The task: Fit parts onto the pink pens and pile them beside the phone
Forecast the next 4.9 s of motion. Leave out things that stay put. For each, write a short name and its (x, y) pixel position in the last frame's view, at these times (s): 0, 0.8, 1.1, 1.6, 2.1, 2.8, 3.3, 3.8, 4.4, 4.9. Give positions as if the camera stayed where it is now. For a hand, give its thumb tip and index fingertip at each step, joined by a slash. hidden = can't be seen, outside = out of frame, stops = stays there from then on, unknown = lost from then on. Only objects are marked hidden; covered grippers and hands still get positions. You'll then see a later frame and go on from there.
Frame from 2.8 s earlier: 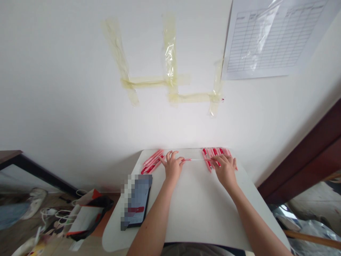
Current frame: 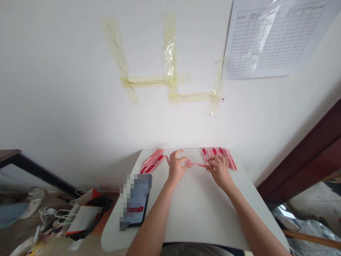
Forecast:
pink pen: (199, 165) (199, 165) (199, 165) (198, 166) (198, 166) (199, 166) (202, 165) (214, 168) stops
right hand: (207, 164)/(208, 168) (205, 165)/(206, 168) (206, 165)/(206, 168) (207, 164)/(208, 170) (207, 165)/(207, 165) (208, 164)/(207, 170) (203, 167)/(199, 164) (226, 154)/(221, 164) (227, 157)/(225, 167) (227, 157)/(226, 167)

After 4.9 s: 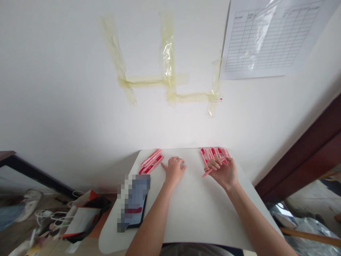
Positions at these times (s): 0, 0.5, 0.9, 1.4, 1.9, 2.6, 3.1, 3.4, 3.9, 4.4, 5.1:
pink pen: (214, 167) (214, 166) (215, 165) (217, 159) (232, 153) (230, 155) (229, 154) (229, 154) (229, 153) (231, 159) (231, 159)
right hand: (225, 157)/(224, 166) (225, 156)/(223, 165) (226, 155)/(221, 163) (219, 159)/(218, 150) (229, 153)/(232, 150) (223, 157)/(224, 154) (227, 160)/(228, 162) (227, 159)/(228, 160) (222, 158)/(222, 155) (197, 171)/(193, 169) (199, 169)/(196, 167)

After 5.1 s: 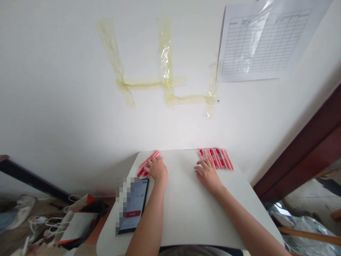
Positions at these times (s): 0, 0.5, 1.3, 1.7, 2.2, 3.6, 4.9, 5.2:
pink pen: (155, 161) (177, 159) (193, 168) (195, 166) stops
left hand: (157, 161)/(159, 160) (181, 161)/(181, 159) (194, 171)/(194, 167) (189, 168)/(190, 165) (190, 168)/(192, 165) (189, 166)/(190, 165) stops
right hand: (197, 170)/(194, 169) (199, 167)/(197, 162) (197, 169)/(196, 168) (202, 165)/(200, 165) (203, 165)/(202, 169) (203, 165)/(202, 166) (202, 165)/(201, 163) (203, 164)/(203, 166)

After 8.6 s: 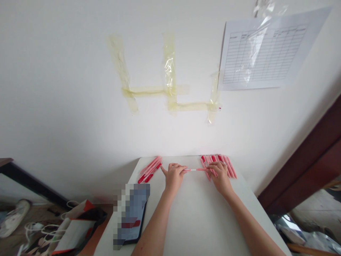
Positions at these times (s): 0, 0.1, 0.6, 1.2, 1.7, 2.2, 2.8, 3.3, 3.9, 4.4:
left hand: (186, 171)/(188, 168) (185, 172)/(187, 169) (187, 178)/(189, 173) (190, 176)/(190, 175) (185, 173)/(186, 173) (182, 171)/(184, 171) (180, 171)/(182, 170) (180, 171)/(182, 168) (189, 175)/(191, 171) (188, 173)/(190, 173)
right hand: (208, 170)/(207, 168) (208, 170)/(207, 168) (203, 173)/(203, 173) (203, 174)/(202, 173) (206, 172)/(205, 170) (206, 171)/(206, 169) (207, 171)/(206, 169) (206, 172)/(206, 170) (203, 174)/(206, 175) (202, 175)/(206, 176)

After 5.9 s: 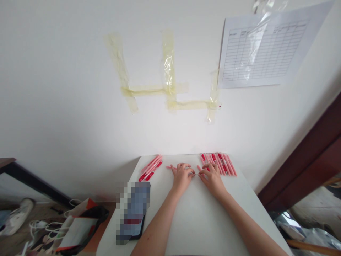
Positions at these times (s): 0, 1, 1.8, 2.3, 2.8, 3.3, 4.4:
thin white pen refill: (194, 174) (190, 174) (189, 173) (189, 173) (193, 174) hidden (193, 166)
left hand: (194, 175)/(195, 174) (186, 173)/(188, 170) (181, 171)/(185, 170) (180, 171)/(184, 171) (186, 172)/(189, 172) (182, 170)/(184, 164) (176, 168)/(178, 165)

